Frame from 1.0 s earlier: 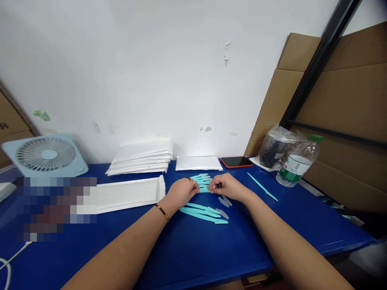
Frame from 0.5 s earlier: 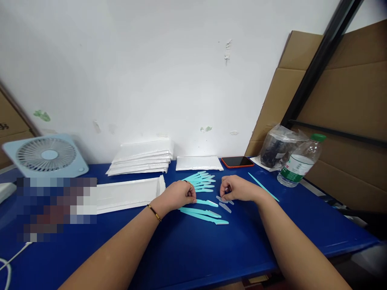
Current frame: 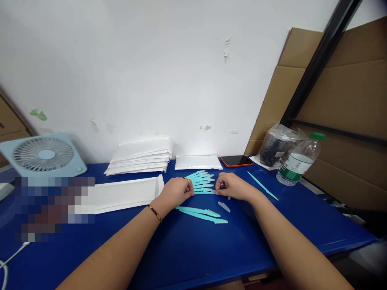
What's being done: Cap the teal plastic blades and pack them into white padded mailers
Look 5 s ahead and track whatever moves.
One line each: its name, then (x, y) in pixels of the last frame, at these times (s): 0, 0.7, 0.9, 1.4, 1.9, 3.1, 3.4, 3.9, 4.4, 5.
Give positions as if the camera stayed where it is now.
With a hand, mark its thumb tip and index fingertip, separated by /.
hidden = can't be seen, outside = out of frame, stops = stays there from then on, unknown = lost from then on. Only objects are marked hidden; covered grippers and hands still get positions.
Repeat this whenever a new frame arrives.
teal plastic blade: (200, 210) (200, 207) (200, 196) (199, 195) (201, 193) (201, 193) (201, 193) (201, 193) hidden hidden
teal plastic blade: hidden (200, 207) (200, 207) (200, 207) (201, 204) (200, 200) (200, 200) (200, 199) (200, 193) (202, 196)
teal plastic blade: (206, 217) (206, 217) (206, 217) (206, 217) (206, 217) (206, 217) (206, 217) (206, 217) (206, 217) (204, 196)
clear plastic blade cap: (224, 206) (220, 205) (217, 195) (210, 194) (209, 194) (209, 194) (209, 194) (209, 194) hidden hidden
clear plastic blade cap: (229, 197) (229, 197) (229, 197) (229, 197) (229, 197) (219, 195) (223, 202) (220, 198) (210, 197) (210, 197)
left hand: (193, 193)/(191, 195) (197, 209)/(192, 208) (195, 198)/(192, 199) (195, 195)/(192, 196) (199, 202)/(196, 199) (196, 202)/(193, 202) (197, 202)/(193, 202) (196, 202)/(194, 202) (198, 196)/(197, 192) (197, 198)/(198, 201)
right hand: (218, 193)/(218, 192) (225, 209)/(224, 206) (224, 198)/(219, 199) (217, 193)/(211, 195) (229, 188)/(225, 186) (225, 197)/(225, 197) (227, 204)/(227, 198) (224, 199)/(226, 199) (223, 184)/(222, 185) (225, 178)/(225, 174)

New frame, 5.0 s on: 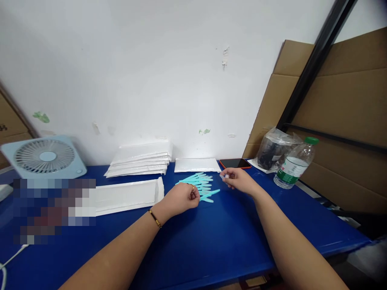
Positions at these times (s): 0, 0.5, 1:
teal plastic blade: (203, 197) (200, 190) (200, 189)
clear plastic blade cap: (224, 176) (219, 169) (217, 170)
left hand: (196, 200)/(196, 204) (200, 191)/(197, 194) (200, 190)/(197, 194)
right hand: (223, 180)/(223, 177) (221, 169)/(223, 165) (219, 170)/(222, 167)

